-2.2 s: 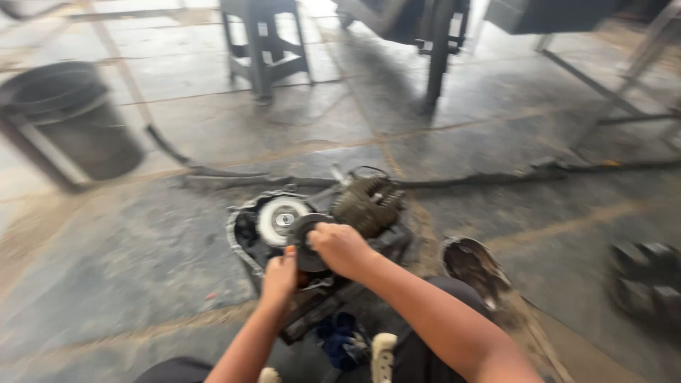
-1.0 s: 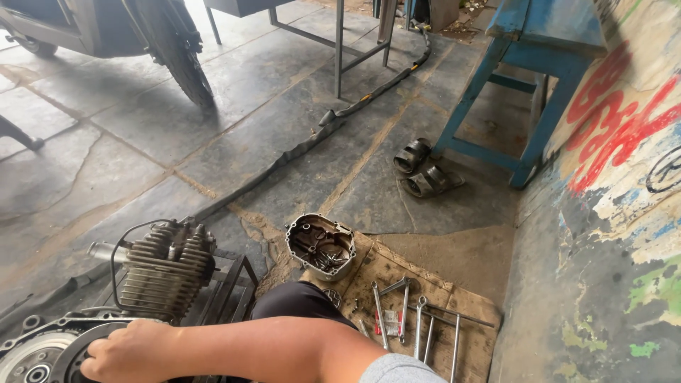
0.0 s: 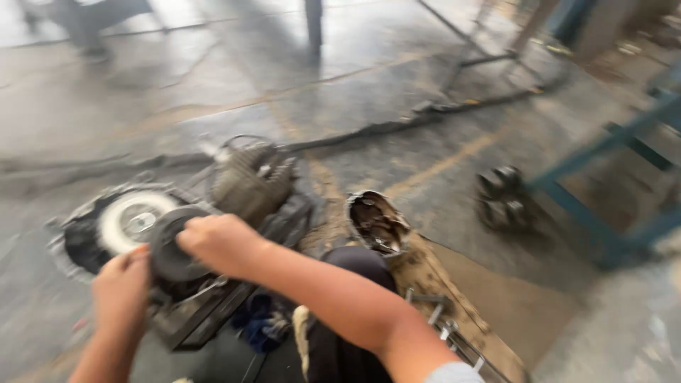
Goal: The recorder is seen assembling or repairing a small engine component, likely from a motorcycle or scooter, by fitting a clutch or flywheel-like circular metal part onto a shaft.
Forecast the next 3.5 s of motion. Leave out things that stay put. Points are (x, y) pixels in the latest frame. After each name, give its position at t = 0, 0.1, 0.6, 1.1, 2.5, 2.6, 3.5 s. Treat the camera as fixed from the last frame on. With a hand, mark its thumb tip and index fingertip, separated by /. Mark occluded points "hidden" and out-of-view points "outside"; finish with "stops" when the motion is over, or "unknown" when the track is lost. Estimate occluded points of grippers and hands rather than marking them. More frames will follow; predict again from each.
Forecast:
left hand: (141, 253)/(139, 251) (141, 261)/(141, 266) (148, 251)/(162, 264) (210, 264)/(220, 266) (175, 257)/(185, 266) (152, 258)/(164, 259) (195, 267)/(206, 271)

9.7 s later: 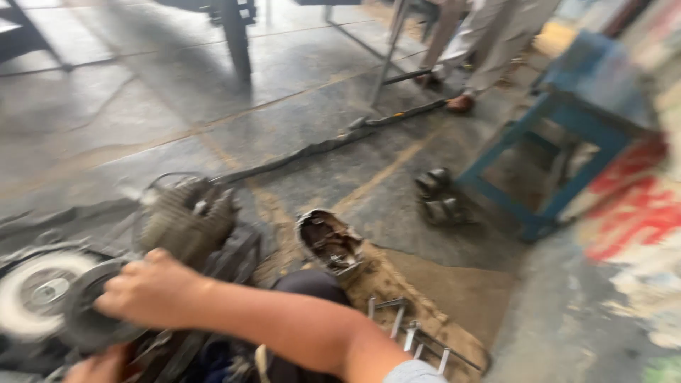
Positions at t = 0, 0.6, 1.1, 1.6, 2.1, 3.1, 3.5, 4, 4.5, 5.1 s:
dark grey round metal rotor disc: (109, 304) (134, 281) (140, 282) (127, 288) (128, 282) (133, 279) (132, 280) (135, 281) (122, 290) (122, 289)
right hand: (125, 306)/(121, 304) (122, 294)/(140, 281) (140, 291)/(139, 277) (143, 288)/(134, 281) (133, 296)/(125, 275) (131, 291)/(144, 277) (123, 289)/(142, 276) (128, 295)/(137, 285) stops

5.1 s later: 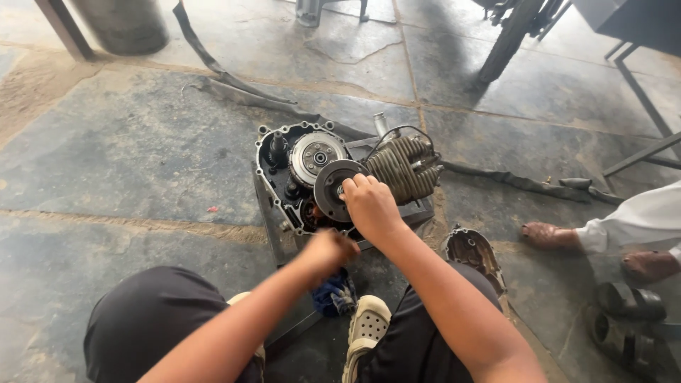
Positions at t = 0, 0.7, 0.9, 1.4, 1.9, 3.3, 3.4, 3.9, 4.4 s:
left hand: (354, 256)/(355, 258) (323, 192)/(318, 212) (345, 231)/(348, 238) (341, 240)/(320, 229) (343, 229)/(318, 178) (314, 204)/(311, 161) (297, 182)/(287, 157) (343, 224)/(339, 182) (290, 178)/(270, 179)

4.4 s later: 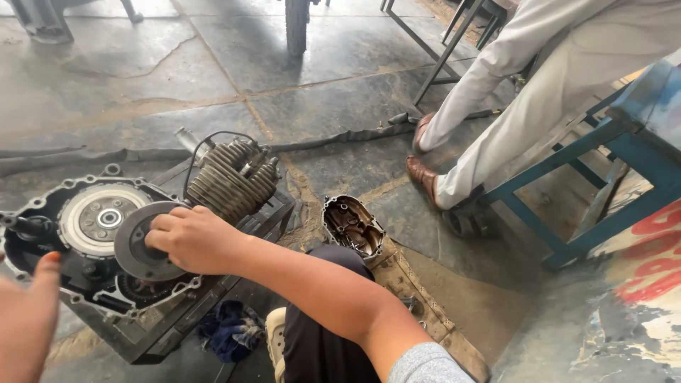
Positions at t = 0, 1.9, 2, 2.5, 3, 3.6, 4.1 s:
left hand: (67, 257)/(35, 272) (128, 264)/(78, 249) (125, 257)/(77, 247) (159, 273)/(112, 249) (179, 278)/(138, 230) (146, 279)/(74, 246) (27, 266)/outside
right hand: (167, 251)/(160, 244) (138, 250)/(160, 223) (141, 247)/(165, 231) (159, 248)/(158, 222) (174, 241)/(165, 228) (137, 248)/(157, 229) (152, 259)/(151, 253)

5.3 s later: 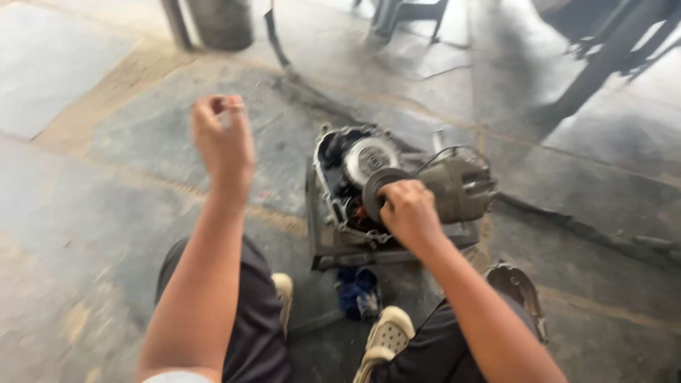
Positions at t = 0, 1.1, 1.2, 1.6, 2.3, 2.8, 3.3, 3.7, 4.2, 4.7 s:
left hand: (241, 98)/(231, 101) (345, 136)/(324, 123) (356, 136)/(336, 126) (422, 172)/(397, 153) (432, 184)/(421, 175) (424, 179)/(417, 175) (424, 179)/(416, 175) (424, 182)/(416, 176) stops
right hand: (385, 200)/(385, 190) (381, 203)/(380, 189) (376, 205)/(377, 186) (381, 194)/(387, 186) (396, 194)/(400, 188) stops

